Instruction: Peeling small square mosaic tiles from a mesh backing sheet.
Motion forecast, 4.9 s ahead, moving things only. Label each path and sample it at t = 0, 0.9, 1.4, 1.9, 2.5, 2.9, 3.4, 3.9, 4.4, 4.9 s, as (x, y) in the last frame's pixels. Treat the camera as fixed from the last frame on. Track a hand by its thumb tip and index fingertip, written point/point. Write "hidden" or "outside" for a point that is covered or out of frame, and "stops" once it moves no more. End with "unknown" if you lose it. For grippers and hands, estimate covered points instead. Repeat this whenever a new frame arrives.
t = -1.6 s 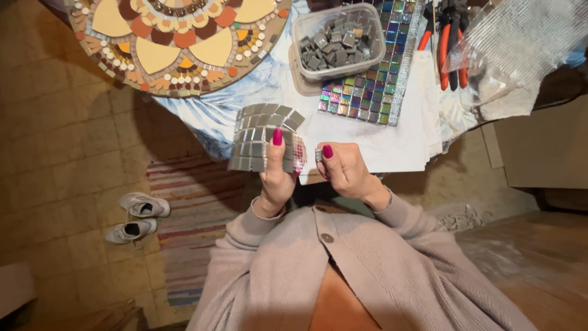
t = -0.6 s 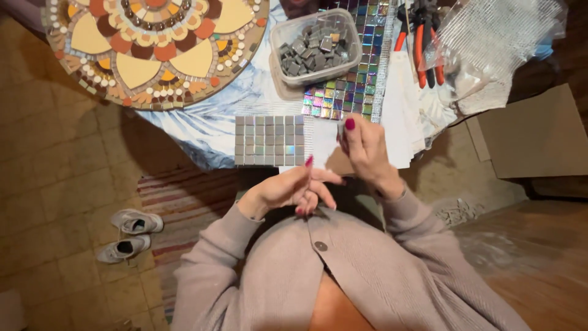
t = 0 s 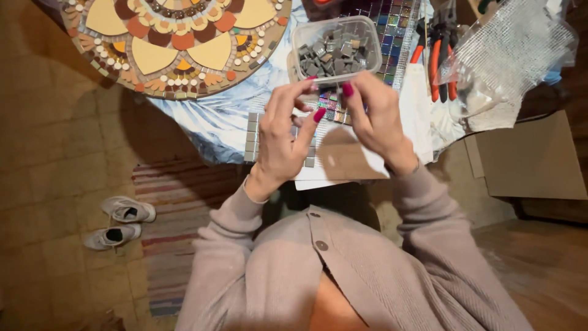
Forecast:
small gray square tile: (334, 88) (371, 125) (366, 129) (355, 147) (344, 141) (353, 134) (353, 135) (353, 135) (354, 135) hidden
left hand: (319, 113)/(315, 80) (369, 136)/(371, 135) (363, 138)/(367, 139) (317, 101)/(316, 100) (288, 146)/(268, 134) (355, 137)/(338, 153) (345, 138)/(344, 143) (340, 138)/(344, 149) (301, 137)/(309, 142) (183, 186)/(136, 177)
right hand: (345, 85)/(344, 102) (376, 114)/(369, 140) (373, 118)/(363, 145) (363, 134)/(361, 161) (351, 139)/(343, 154) (352, 140)/(351, 138) (351, 145)/(343, 142) (356, 144)/(342, 148) (362, 134)/(345, 145) (356, 80)/(357, 53)

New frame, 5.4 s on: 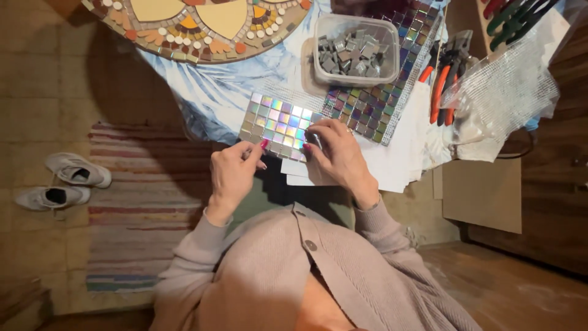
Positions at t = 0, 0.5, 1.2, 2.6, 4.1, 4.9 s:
gray mosaic tile sheet on mesh: (280, 127) (277, 121) (285, 148) (312, 182) (285, 176) (302, 181)
left hand: (267, 145)/(264, 160) (264, 118)/(267, 152) (253, 150)/(279, 131) (326, 176)/(348, 162) (272, 144)/(304, 131) (306, 166)/(319, 141)
right hand: (307, 147)/(307, 130) (310, 151)/(309, 141) (336, 154)/(336, 146) (352, 163)/(343, 156) (400, 123)/(383, 144) (325, 165)/(345, 164)

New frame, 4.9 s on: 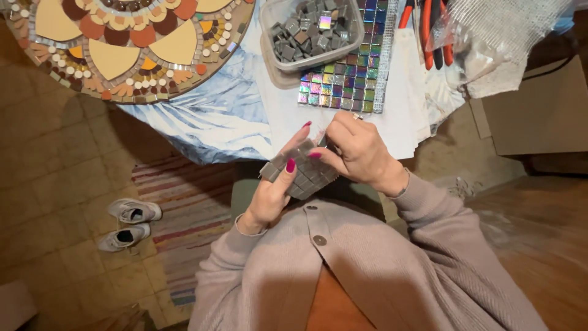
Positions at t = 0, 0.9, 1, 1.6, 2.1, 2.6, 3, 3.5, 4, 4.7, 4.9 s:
gray mosaic tile sheet on mesh: (302, 170) (309, 175) (310, 175) (312, 182) (312, 167) (311, 140) (313, 135) (318, 159) (317, 169) (307, 161) (298, 166)
small gray square tile: hidden hidden hidden hidden hidden hidden hidden hidden (342, 144) (338, 136) (395, 91)
left hand: (290, 160)/(301, 128) (298, 161)/(314, 170) (298, 160)/(314, 169) (305, 166)/(326, 165) (302, 157)/(322, 163) (295, 135)/(308, 133) (305, 128)/(313, 131) (307, 149)/(325, 161) (292, 157)/(317, 165) (286, 155)/(308, 143) (267, 155)/(294, 141)
right hand: (309, 152)/(334, 143) (327, 152)/(332, 146) (328, 151)/(331, 145) (323, 175)/(339, 161) (334, 150)/(330, 150) (330, 118)/(332, 131) (323, 117)/(334, 119) (337, 137)/(341, 148) (348, 131)/(346, 158) (347, 117)/(343, 136) (403, 87)/(381, 104)

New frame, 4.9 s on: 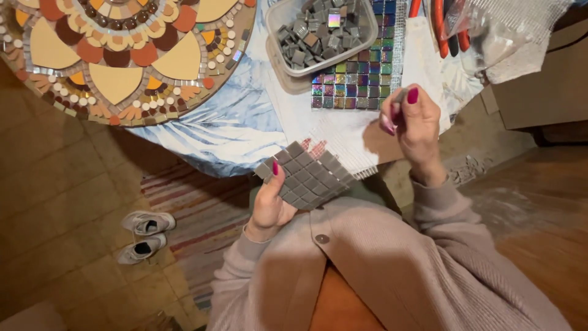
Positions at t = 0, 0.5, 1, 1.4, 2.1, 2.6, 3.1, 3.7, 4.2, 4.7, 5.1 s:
gray mosaic tile sheet on mesh: (307, 175) (301, 170) (303, 178) (292, 159) (284, 174) (291, 177) (305, 172) (307, 174) (305, 167) (316, 180) (273, 171)
left hand: (276, 166)/(301, 150) (270, 164)/(294, 141) (280, 187)/(293, 156) (275, 167)/(274, 134) (276, 176)/(290, 153) (288, 189)/(305, 158) (292, 182)/(319, 152) (277, 155)/(298, 139) (272, 150)/(291, 132) (274, 151)/(293, 140) (228, 154)/(253, 137)
right hand: (409, 92)/(387, 108) (367, 100)/(353, 72) (471, 147)/(460, 149) (383, 202)/(376, 198) (293, 169)/(323, 153) (299, 171)/(325, 151) (332, 166)/(325, 151) (339, 144)/(339, 149) (328, 142)/(336, 138) (335, 142)/(356, 157) (364, 102)/(369, 129)

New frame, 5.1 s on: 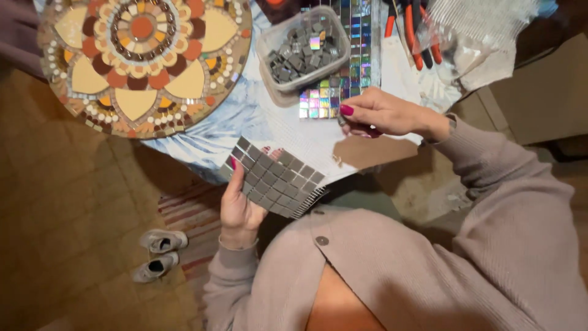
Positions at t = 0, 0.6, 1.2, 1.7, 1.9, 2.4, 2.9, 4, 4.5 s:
gray mosaic tile sheet on mesh: (275, 178) (284, 163) (292, 168) (310, 175) (305, 170) (299, 165) (300, 192) (303, 167) (301, 159)
left hand: (235, 162)/(257, 148) (269, 167)/(268, 144) (279, 179)/(290, 154) (243, 205)/(299, 163) (291, 178)/(300, 166) (286, 150)/(295, 162) (288, 172)/(297, 189) (288, 150)/(298, 144) (286, 157)/(302, 139)
right hand: (345, 107)/(354, 132) (315, 125)/(308, 101) (310, 161)/(323, 141) (319, 163)/(323, 129) (314, 154)/(313, 130) (289, 175)/(312, 163) (317, 154)/(318, 176) (293, 154)/(318, 151) (294, 159)/(316, 140)

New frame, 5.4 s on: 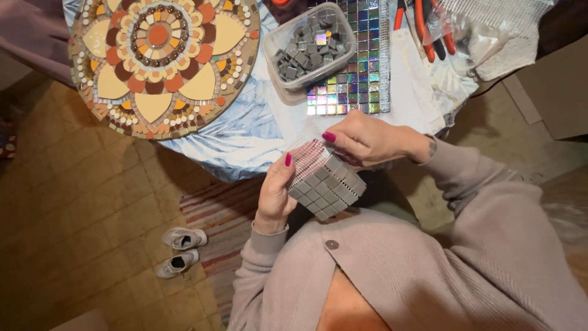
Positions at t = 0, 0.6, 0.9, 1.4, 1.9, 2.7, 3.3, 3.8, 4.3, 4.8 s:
gray mosaic tile sheet on mesh: (323, 179) (311, 156) (308, 152) (303, 159) (304, 150) (322, 158) (323, 156) (313, 176) (319, 199) (325, 193)
left hand: (291, 157)/(306, 144) (298, 161)/(311, 138) (293, 162)/(307, 139) (280, 161)/(299, 140) (268, 159)/(279, 133) (289, 161)/(301, 151) (318, 158)/(316, 148) (322, 168)/(320, 168) (324, 188)/(323, 191) (328, 178)/(329, 183)
right hand: (327, 133)/(347, 152) (318, 141)/(326, 163) (310, 149)/(325, 153) (312, 149)/(324, 159) (327, 85)/(330, 90) (333, 138)/(336, 125) (335, 134)/(347, 123) (323, 163)/(339, 146) (339, 172)/(350, 168) (330, 178)/(349, 168)

